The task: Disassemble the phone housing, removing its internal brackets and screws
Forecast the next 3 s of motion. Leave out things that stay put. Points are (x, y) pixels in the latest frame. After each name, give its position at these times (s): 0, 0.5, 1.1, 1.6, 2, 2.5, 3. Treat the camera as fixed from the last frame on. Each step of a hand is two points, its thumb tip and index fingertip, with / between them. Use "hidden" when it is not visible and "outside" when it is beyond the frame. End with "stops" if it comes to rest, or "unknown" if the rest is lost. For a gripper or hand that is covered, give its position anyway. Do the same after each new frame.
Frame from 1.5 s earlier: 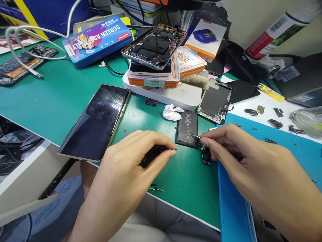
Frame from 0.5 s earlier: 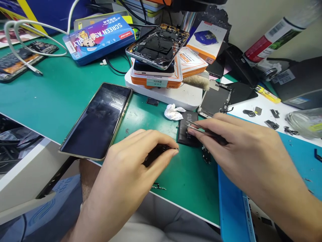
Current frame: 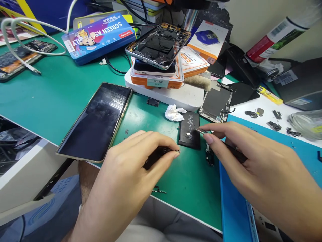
metal tweezers: (221, 141) (210, 135) (216, 145) (201, 141) (200, 139) (189, 159) (189, 159)
right hand: (207, 137)/(201, 130) (193, 133)/(195, 136) (210, 149)/(204, 137) (215, 151)/(204, 141) (217, 150)/(205, 141) (205, 166)/(192, 160) (208, 164)/(191, 161)

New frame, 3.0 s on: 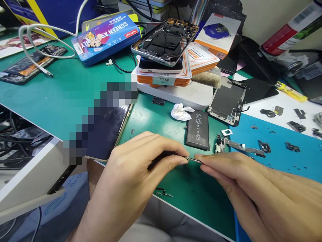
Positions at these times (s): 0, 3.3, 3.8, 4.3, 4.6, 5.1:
black flex cable with metal brackets: (168, 155) (171, 162) (170, 160) (173, 167) (170, 165) (172, 168)
left hand: (181, 156)/(186, 159) (185, 161)/(186, 163) (184, 159)/(184, 162) (194, 174)/(195, 174) (189, 170)/(192, 172) (189, 170)/(191, 173)

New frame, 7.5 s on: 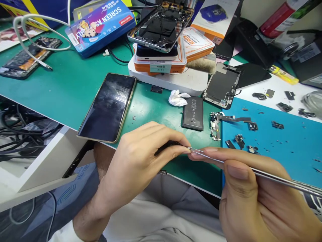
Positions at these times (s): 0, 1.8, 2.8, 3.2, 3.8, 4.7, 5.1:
metal tweezers: (259, 173) hidden (221, 163) (237, 165) (230, 165) (212, 166) (211, 165)
black flex cable with metal brackets: (172, 145) (176, 142) (161, 135) stops
left hand: (187, 146)/(187, 148) (185, 142)/(189, 146) (177, 135)/(177, 135) (177, 135)/(176, 135) (178, 135)/(177, 135) stops

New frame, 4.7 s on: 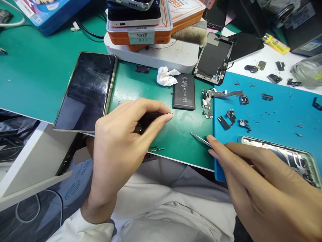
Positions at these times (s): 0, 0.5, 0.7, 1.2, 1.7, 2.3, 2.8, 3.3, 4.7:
metal tweezers: (205, 143) (204, 142) (205, 141) (199, 135) (197, 136) (197, 136) (194, 137) hidden outside
black flex cable with metal brackets: (152, 117) (153, 117) (153, 117) (164, 129) (165, 129) (166, 129) (164, 132) (160, 126) (287, 158)
tiny silver metal clip: (191, 133) (191, 133) (191, 133) (183, 131) (183, 131) hidden hidden hidden hidden
left hand: (170, 114)/(166, 116) (170, 114)/(166, 116) (172, 116)/(170, 118) (180, 129)/(181, 132) (182, 129)/(183, 131) (184, 129)/(184, 130) (180, 131)/(181, 131) (193, 127)/(187, 128) outside
right hand: (225, 156)/(210, 138) (223, 155)/(212, 139) (228, 155)/(214, 140) (218, 141)/(206, 136) (217, 141)/(202, 136) (215, 143)/(203, 137) (212, 147)/(200, 134) outside outside

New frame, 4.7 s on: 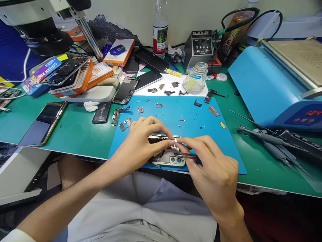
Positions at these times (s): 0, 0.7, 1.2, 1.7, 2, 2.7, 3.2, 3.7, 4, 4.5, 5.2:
metal tweezers: (190, 156) (187, 158) (186, 157) (187, 152) (186, 151) (187, 149) (184, 143) (185, 142) (185, 142) (185, 141) (191, 140)
left hand: (174, 139)/(172, 141) (175, 141)/(174, 142) (173, 140)/(174, 138) (167, 142)/(167, 136) (167, 141)/(167, 137) (140, 147)/(150, 149) (164, 137)/(167, 135) (168, 136)/(168, 136) (168, 137)/(167, 136) (165, 134)/(165, 136) (170, 132)/(166, 135)
right hand: (183, 143)/(180, 141) (177, 143)/(180, 142) (178, 142)/(179, 142) (181, 140)/(178, 142) (180, 139)/(178, 142) (180, 139)/(178, 142) (182, 142)/(178, 141) (181, 140)/(178, 138) (180, 140)/(178, 139) (180, 139)/(178, 139) (181, 136)/(177, 132)

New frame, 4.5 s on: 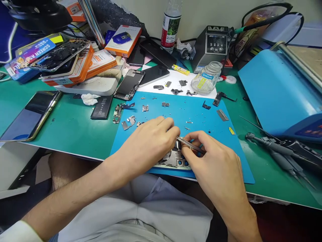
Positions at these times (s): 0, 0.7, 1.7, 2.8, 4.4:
metal tweezers: (193, 147) (200, 146) (194, 145) (186, 146) (191, 152)
left hand: (171, 137)/(171, 138) (178, 136)/(172, 138) (175, 136)/(171, 139) (171, 136)/(171, 141) (173, 137)/(174, 147)
right hand: (187, 144)/(185, 143) (190, 140)/(185, 136) (189, 142)/(186, 141) (199, 137)/(196, 153) (189, 146)/(192, 152)

